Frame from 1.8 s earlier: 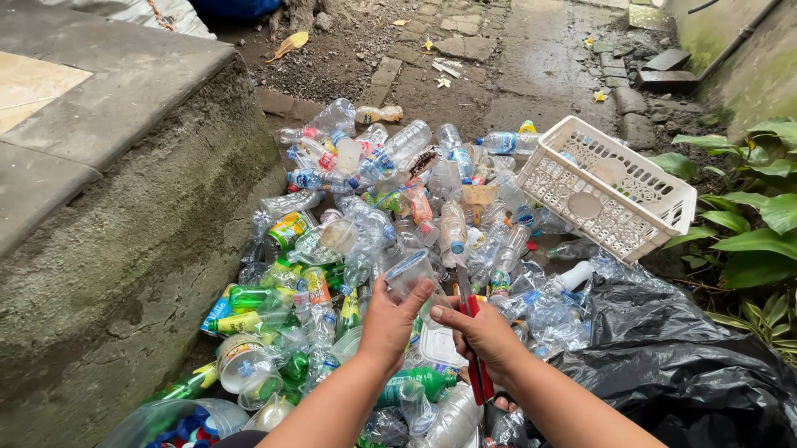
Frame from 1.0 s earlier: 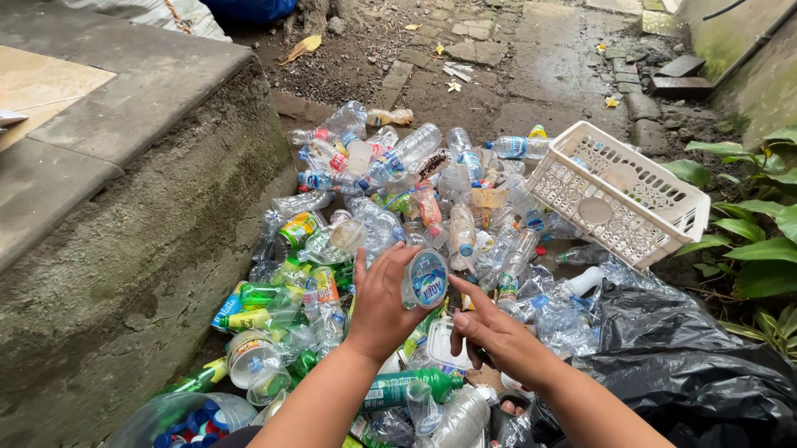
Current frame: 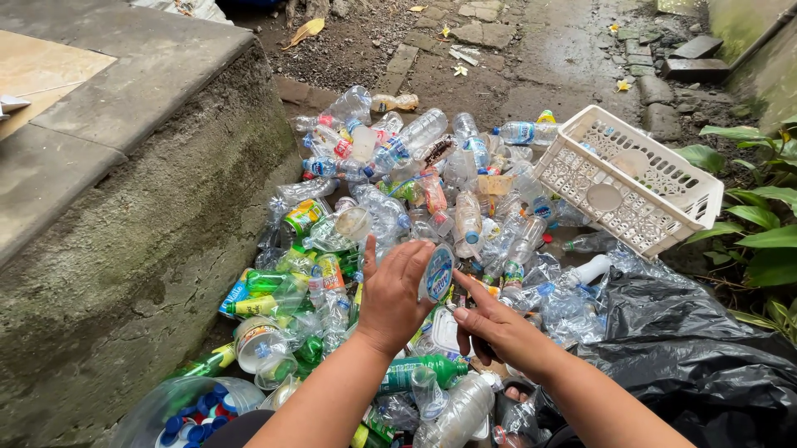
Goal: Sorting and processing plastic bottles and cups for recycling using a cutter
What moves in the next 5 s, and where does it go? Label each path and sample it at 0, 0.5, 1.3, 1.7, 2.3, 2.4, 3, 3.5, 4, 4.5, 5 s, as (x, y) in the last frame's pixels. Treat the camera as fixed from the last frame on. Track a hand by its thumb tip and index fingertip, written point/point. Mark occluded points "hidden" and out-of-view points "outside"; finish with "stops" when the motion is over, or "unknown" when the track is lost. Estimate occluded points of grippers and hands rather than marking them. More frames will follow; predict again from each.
clear plastic water cup: (428, 274) (430, 273) (431, 274) (423, 275) (421, 279) (422, 281) (422, 284) (426, 291) (420, 294) (419, 303) (414, 304)
blue printed cup seal: (440, 274) (440, 273) (437, 273) (432, 275) (426, 279) (427, 281) (427, 283) (431, 291) (427, 293) (425, 303) (421, 304)
left hand: (430, 291)/(433, 246) (421, 292)/(434, 247) (429, 288)/(431, 249) (434, 284)/(421, 248) (421, 289)/(417, 250) (420, 289)/(420, 251) (427, 290)/(421, 253) (425, 302)/(421, 260) (437, 327)/(419, 272) (433, 334)/(419, 283) (423, 336)/(414, 283)
right hand: (460, 310)/(449, 275) (461, 309)/(447, 278) (454, 311)/(445, 276) (451, 314)/(441, 276) (453, 320)/(439, 287) (453, 320)/(439, 288) (452, 320)/(441, 290) (453, 318)/(443, 292) (456, 318)/(446, 295) (454, 321)/(446, 299) (455, 329)/(446, 299)

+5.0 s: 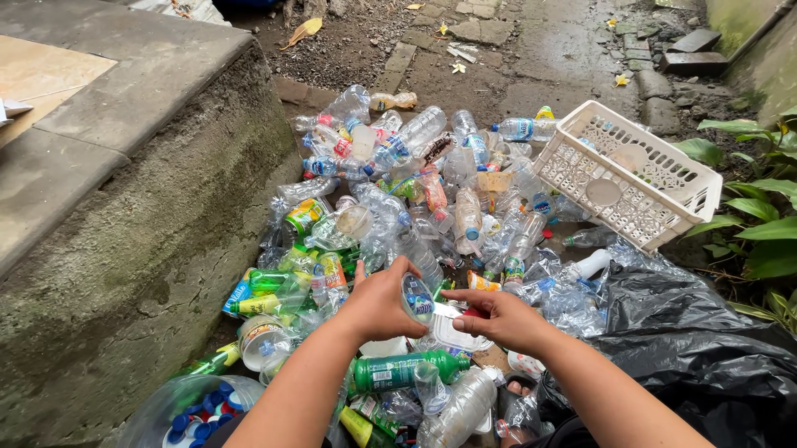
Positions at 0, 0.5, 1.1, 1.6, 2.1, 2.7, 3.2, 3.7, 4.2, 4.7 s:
clear plastic water cup: (413, 300) (415, 310) (419, 286) (416, 285) (414, 285) (410, 284) (416, 290) (418, 293) stops
blue printed cup seal: (420, 300) (422, 310) (428, 280) (423, 283) (420, 280) (416, 282) (423, 290) (428, 293) stops
left hand: (423, 332)/(413, 280) (426, 345)/(418, 291) (439, 318)/(423, 248) (435, 313)/(419, 259) (437, 312)/(416, 263) (432, 313)/(418, 269) (437, 318)/(420, 266) (439, 324)/(424, 274) (436, 326)/(425, 274) (434, 330)/(426, 279)
right hand: (454, 324)/(446, 295) (449, 331)/(439, 301) (451, 312)/(446, 277) (454, 315)/(444, 282) (456, 313)/(444, 279) (456, 308)/(436, 284) (453, 313)/(441, 280) (454, 316)/(443, 285) stops

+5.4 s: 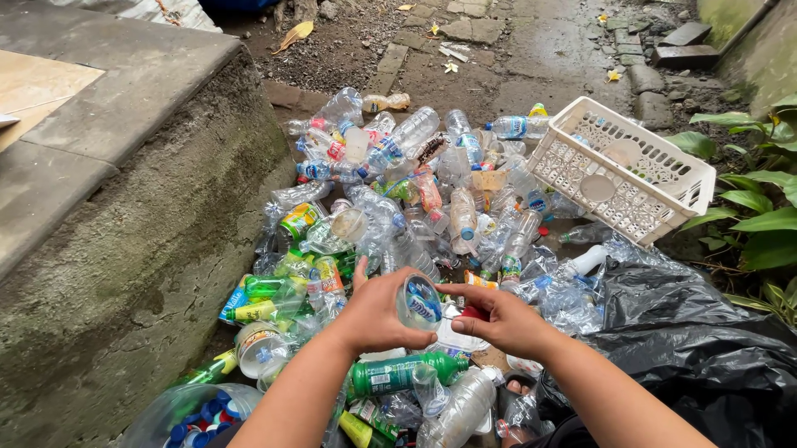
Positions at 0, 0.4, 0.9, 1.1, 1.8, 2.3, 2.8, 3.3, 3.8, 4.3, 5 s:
clear plastic water cup: (415, 304) (417, 307) (414, 304) (414, 302) (421, 286) (418, 286) (418, 288) (417, 287) (417, 292) (413, 275) (406, 276)
blue printed cup seal: (422, 304) (427, 304) (423, 303) (421, 301) (430, 283) (425, 286) (426, 285) (430, 283) (434, 278) (438, 276) (440, 272)
red utility cutter: (472, 315) (473, 315) (474, 312) (477, 311) (474, 303) (469, 311) (471, 313) (476, 305) (478, 304) (498, 338) (508, 342)
left hand: (432, 337)/(427, 286) (430, 342)/(428, 292) (428, 338)/(416, 282) (427, 336)/(418, 283) (442, 317)/(420, 243) (440, 313)/(420, 253) (435, 315)/(420, 256) (435, 316)/(418, 264) (435, 320)/(413, 269) (433, 304)/(416, 253) (431, 298)/(410, 256)
right hand: (452, 325)/(440, 288) (454, 326)/(440, 289) (452, 321)/(436, 286) (455, 323)/(439, 284) (453, 308)/(448, 276) (449, 316)/(442, 282) (451, 319)/(444, 285) (455, 307)/(441, 282) (467, 298)/(450, 272) (466, 297)/(444, 280) (473, 298)/(453, 284)

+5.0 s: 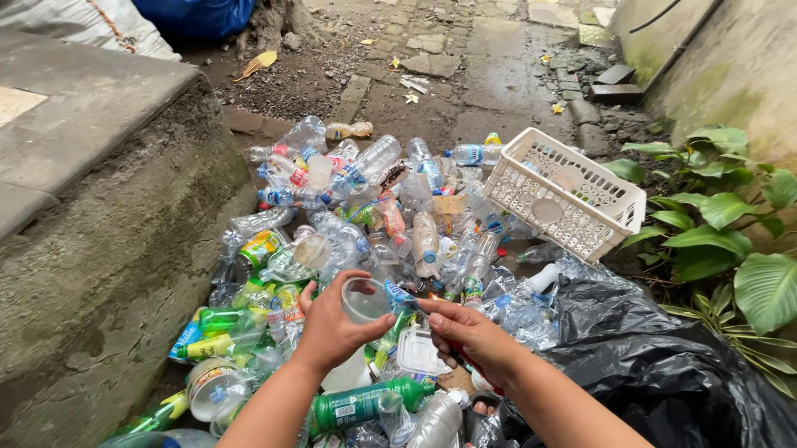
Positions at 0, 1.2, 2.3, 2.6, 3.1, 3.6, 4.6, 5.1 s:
clear plastic water cup: (366, 301) (362, 308) (360, 309) (375, 298) (380, 301) (349, 320) (386, 310) (403, 318)
blue printed cup seal: (400, 295) (400, 310) (399, 303) (411, 302) (411, 297) (492, 281) outside hidden
red utility cutter: (468, 361) (453, 350) (447, 340) (460, 348) (458, 331) (525, 322) outside outside
left hand: (392, 322)/(370, 281) (389, 332)/(373, 297) (385, 322)/(374, 298) (392, 316)/(362, 275) (390, 311)/(375, 315) (356, 310)/(342, 312) (385, 313)/(373, 318) (395, 308)/(385, 316)
right hand: (433, 319)/(413, 307) (424, 324)/(404, 313) (426, 321)/(413, 304) (433, 313)/(415, 295) (437, 309)/(422, 295) (499, 280)/(493, 269) outside outside

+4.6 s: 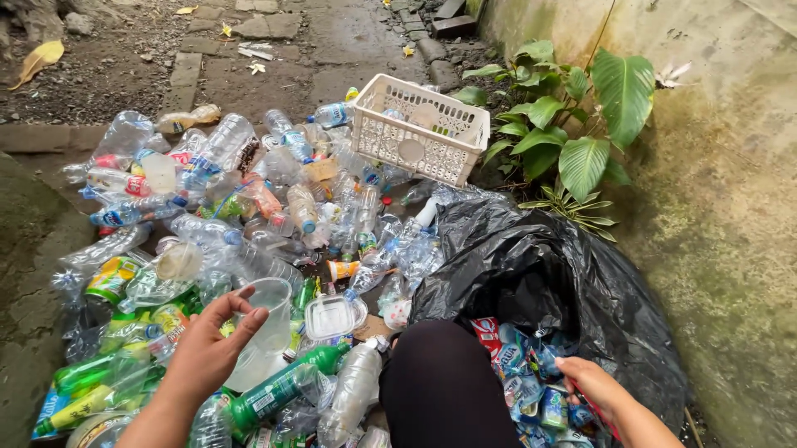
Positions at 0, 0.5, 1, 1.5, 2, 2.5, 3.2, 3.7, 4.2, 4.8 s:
clear plastic water cup: (265, 314) (287, 314) (277, 289) (249, 290) (234, 271) outside outside outside outside outside
red utility cutter: (598, 408) (604, 385) (369, 316) (298, 324) (286, 320) (276, 349) (297, 307) (296, 316) (298, 342) (308, 346)
left hand: (262, 318)/(254, 327) (267, 310)/(261, 321) (231, 289)/(236, 299) (188, 287)/(196, 303) (232, 311)/(220, 301) outside outside outside outside outside
right hand: (561, 360)/(562, 377) (564, 345)/(555, 352) (321, 291)/(320, 274) (245, 332)/(258, 302) (238, 321)/(252, 287) (228, 361)/(222, 328) (260, 316)/(261, 306) (262, 324)/(262, 316) (253, 347)/(257, 335) (263, 354)/(266, 347)

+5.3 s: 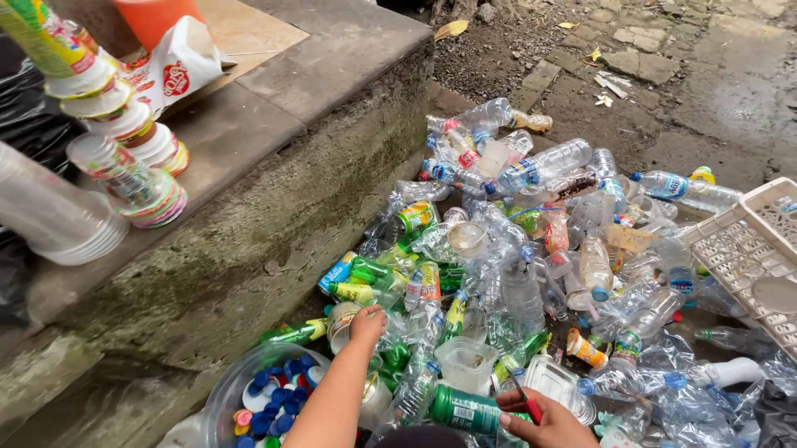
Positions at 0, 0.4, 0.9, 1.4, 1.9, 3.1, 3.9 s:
red utility cutter: (534, 409) (545, 397) (602, 394) (648, 406) (618, 413) (676, 390) (672, 392)
crumpled clear plastic cup: (390, 294) (389, 291) (528, 323) (571, 339) (566, 333) (592, 335) (569, 330)
left hand: (382, 313)/(380, 308) (383, 308)/(377, 309) (496, 308)/(488, 309) (543, 315)/(536, 323) (569, 329)/(554, 293) (580, 389)/(561, 319) (561, 382)/(524, 315)
right hand: (506, 422)/(499, 406) (515, 403)/(510, 391) (588, 348)/(563, 330) (614, 369)/(597, 332) (599, 372)/(572, 338) (650, 343)/(647, 341) (627, 354)/(628, 352)

